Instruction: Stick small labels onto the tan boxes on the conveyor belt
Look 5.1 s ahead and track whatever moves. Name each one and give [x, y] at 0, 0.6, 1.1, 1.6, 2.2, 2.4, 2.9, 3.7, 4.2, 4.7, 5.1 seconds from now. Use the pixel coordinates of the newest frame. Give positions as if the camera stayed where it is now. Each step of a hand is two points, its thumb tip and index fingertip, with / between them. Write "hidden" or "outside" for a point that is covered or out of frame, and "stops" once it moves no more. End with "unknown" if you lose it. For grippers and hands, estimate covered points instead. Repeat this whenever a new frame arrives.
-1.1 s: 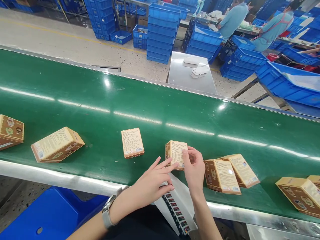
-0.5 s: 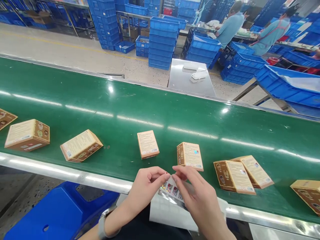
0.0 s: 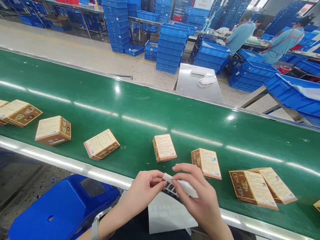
white label sheet, nearly used up: [171, 203] [170, 199] [177, 195] [154, 199] [155, 206] [154, 206] [146, 209] [157, 218] [163, 202] [154, 206] [149, 214]
left hand: [169, 183]/[170, 186] [164, 183]/[165, 186] [168, 179]/[167, 182] [167, 197]/[167, 182] [159, 196]/[157, 201] [158, 194]/[154, 199] [150, 198]/[146, 203] [164, 203]/[161, 207] [168, 189]/[166, 190] [153, 187]/[152, 195] [148, 196]/[146, 202]
right hand: [178, 178]/[175, 179] [177, 146]/[176, 149] [198, 146]/[196, 145] [172, 191]/[170, 181] [173, 199]/[169, 195] [171, 193]/[167, 194] [177, 171]/[186, 157] [178, 158]/[176, 161] [184, 170]/[182, 164] [167, 192]/[161, 194] [162, 154]/[160, 154]

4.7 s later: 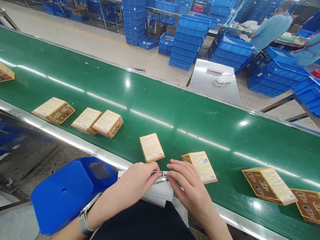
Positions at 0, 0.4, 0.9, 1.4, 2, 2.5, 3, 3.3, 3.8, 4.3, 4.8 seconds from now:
white label sheet, nearly used up: [159, 189] [152, 196] [158, 200] [162, 192] [151, 188] [147, 193] [156, 195] [156, 192] [159, 188] [159, 195] [159, 199]
left hand: [158, 173]/[157, 180] [152, 181]/[150, 186] [162, 184]/[160, 190] [165, 184]/[165, 181] [148, 176]/[147, 180] [149, 178]/[146, 180] [158, 184]/[154, 184] [164, 185]/[160, 185] [158, 177]/[155, 181] [155, 183]/[152, 187] [157, 187]/[156, 189]
right hand: [172, 179]/[167, 179] [170, 145]/[167, 146] [176, 148]/[179, 147] [170, 181]/[168, 175] [170, 168]/[167, 168] [163, 136]/[161, 136] [168, 141]/[171, 142] [182, 140]/[184, 134] [169, 176]/[166, 174] [173, 163]/[178, 151] [177, 147]/[174, 149]

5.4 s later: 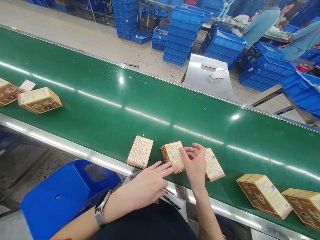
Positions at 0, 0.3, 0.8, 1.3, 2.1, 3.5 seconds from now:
white label sheet, nearly used up: [173, 202] [177, 195] [161, 194] [160, 208] [177, 205] [108, 163]
tan printed box: [40, 101] [40, 101] [40, 101] [40, 101] [40, 101] [84, 128]
left hand: [166, 192]/[164, 195] [169, 189]/[167, 189] [162, 184]/[161, 189] [154, 195]/[151, 200] [173, 197]/[170, 200] [100, 138]/[100, 138]
right hand: [181, 146]/[189, 144] [189, 166]/[187, 157] [174, 187]/[167, 187] [180, 157]/[179, 156] [199, 159]/[201, 154] [177, 152]/[176, 148]

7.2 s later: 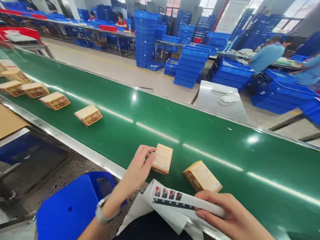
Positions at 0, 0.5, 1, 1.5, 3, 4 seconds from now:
white label sheet, nearly used up: hidden [189, 220] [189, 220] [192, 228] [186, 224] [147, 196]
tan printed box: [162, 159] [241, 197] stops
left hand: [158, 158]/[159, 155] [191, 206]/[190, 204] [193, 204]/[188, 209] [180, 222]/[179, 225] [184, 200]/[177, 209] [149, 166]/[148, 172]

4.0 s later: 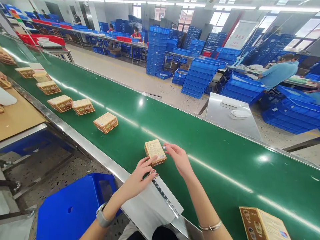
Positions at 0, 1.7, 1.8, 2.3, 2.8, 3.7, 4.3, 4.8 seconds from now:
white label sheet, nearly used up: [153, 205] [147, 211] [146, 210] [118, 170] [129, 180] [150, 200] [157, 206] [166, 212]
left hand: [156, 174]/[154, 180] [150, 177]/[152, 186] [150, 177]/[151, 186] [116, 146]/[117, 151] [140, 159]/[140, 163] [157, 178]/[157, 189] [169, 186]/[159, 197] [171, 182]/[171, 195]
right hand: [167, 146]/[166, 148] [159, 177]/[159, 174] [158, 176]/[158, 173] [154, 150]/[154, 145] [153, 142]/[152, 141] [159, 148]/[162, 152] [166, 154]/[172, 156] [177, 152]/[177, 153]

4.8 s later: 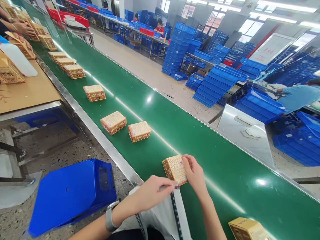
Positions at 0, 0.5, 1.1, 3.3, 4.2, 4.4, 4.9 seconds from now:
white label sheet, nearly used up: [165, 215] [146, 211] [134, 177] hidden hidden hidden hidden
left hand: [174, 186]/[172, 199] [157, 184]/[155, 189] [144, 153]/[141, 156] outside outside unknown
right hand: [183, 157]/[182, 158] [161, 176]/[156, 176] [160, 142]/[166, 137] unknown

